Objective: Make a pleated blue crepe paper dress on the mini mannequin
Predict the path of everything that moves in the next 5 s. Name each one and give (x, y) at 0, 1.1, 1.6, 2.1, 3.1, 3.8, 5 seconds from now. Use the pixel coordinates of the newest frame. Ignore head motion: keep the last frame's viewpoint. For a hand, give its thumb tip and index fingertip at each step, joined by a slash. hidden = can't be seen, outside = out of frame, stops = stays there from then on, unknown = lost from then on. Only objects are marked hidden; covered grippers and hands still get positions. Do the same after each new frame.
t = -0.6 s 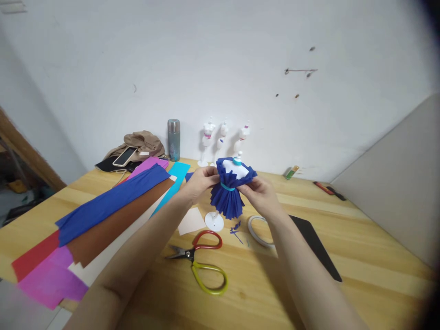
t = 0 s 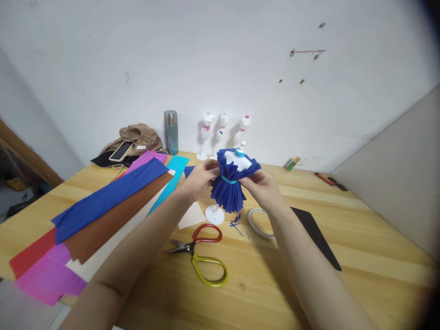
mini mannequin with blue pleated dress: (230, 182) (230, 188) (229, 188) (233, 179) (229, 176) (226, 173) (225, 175)
thin teal paper strip: (229, 182) (227, 190) (224, 187) (232, 176) (231, 174) stops
left hand: (230, 169)/(225, 167) (230, 167)/(224, 158) unknown

